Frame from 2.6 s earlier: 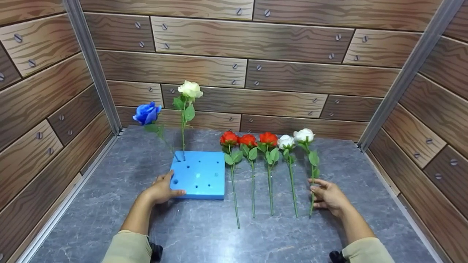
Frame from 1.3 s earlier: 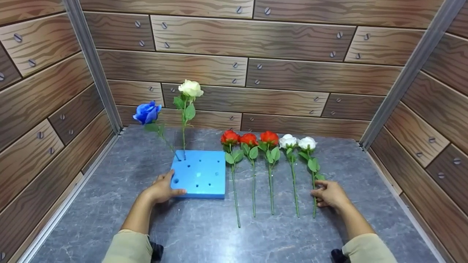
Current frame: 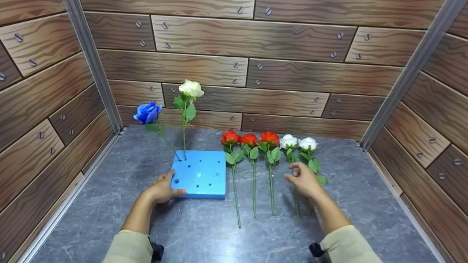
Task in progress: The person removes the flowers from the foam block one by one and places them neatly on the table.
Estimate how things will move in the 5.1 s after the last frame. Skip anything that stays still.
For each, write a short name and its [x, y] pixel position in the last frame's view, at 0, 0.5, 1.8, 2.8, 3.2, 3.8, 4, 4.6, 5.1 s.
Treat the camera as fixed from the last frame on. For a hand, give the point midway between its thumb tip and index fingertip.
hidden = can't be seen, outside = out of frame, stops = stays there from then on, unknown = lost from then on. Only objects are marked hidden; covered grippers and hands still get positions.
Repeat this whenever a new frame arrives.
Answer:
pale yellow rose: [184, 121] [184, 121] [184, 121] [184, 121] [184, 121] [184, 121] [184, 120] [193, 124] [194, 126]
right hand: [292, 174] [252, 175] [208, 166] [197, 155] [195, 153] stops

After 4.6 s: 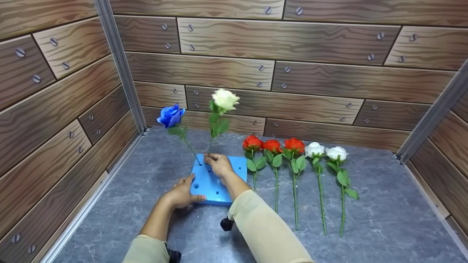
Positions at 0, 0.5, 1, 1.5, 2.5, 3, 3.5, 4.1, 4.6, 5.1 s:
pale yellow rose: [215, 129] [216, 130] [222, 131] [231, 129] [241, 140] [246, 143] [254, 144] [264, 147] [267, 150] [279, 153]
right hand: [212, 159] [213, 159] [215, 158] [221, 157] [237, 168] [243, 172] [251, 174] [260, 177] [264, 182] [276, 183]

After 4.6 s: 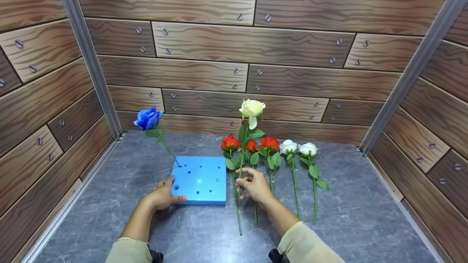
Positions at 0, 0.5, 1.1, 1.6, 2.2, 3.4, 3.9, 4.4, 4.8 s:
pale yellow rose: [244, 148] [255, 150] [265, 154] [272, 155] [292, 158] [321, 167] [329, 173] [333, 178] [333, 180]
right hand: [242, 179] [254, 179] [265, 182] [273, 183] [292, 185] [319, 192] [330, 197] [335, 201] [337, 203]

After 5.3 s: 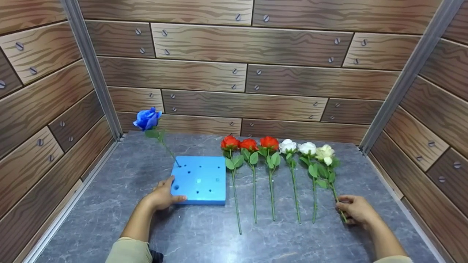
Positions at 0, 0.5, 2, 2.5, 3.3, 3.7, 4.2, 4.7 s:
right hand: [340, 203] [338, 204] [327, 190] [295, 185] [247, 181] [227, 181] [211, 177] [202, 171]

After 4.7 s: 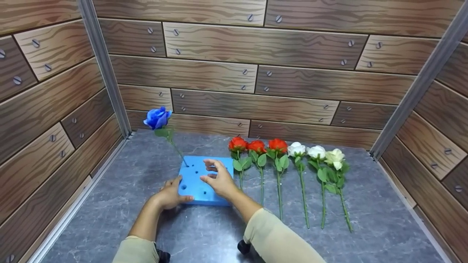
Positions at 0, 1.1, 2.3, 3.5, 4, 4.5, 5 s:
blue rose: [169, 137] [169, 137] [172, 141] [200, 138] [212, 135] [214, 134] [219, 138]
right hand: [210, 171] [195, 164] [191, 163] [198, 159] [203, 156] [208, 155] [214, 160]

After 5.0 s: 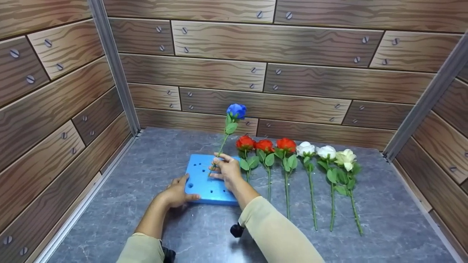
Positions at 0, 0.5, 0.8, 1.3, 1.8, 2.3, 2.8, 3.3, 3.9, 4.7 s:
blue rose: [226, 137] [230, 140] [230, 143] [238, 147] [246, 154] [258, 157] [275, 163] [287, 168] [299, 172] [326, 178]
right hand: [222, 159] [228, 164] [230, 166] [240, 170] [250, 176] [261, 180] [279, 186] [291, 190] [304, 195] [326, 201]

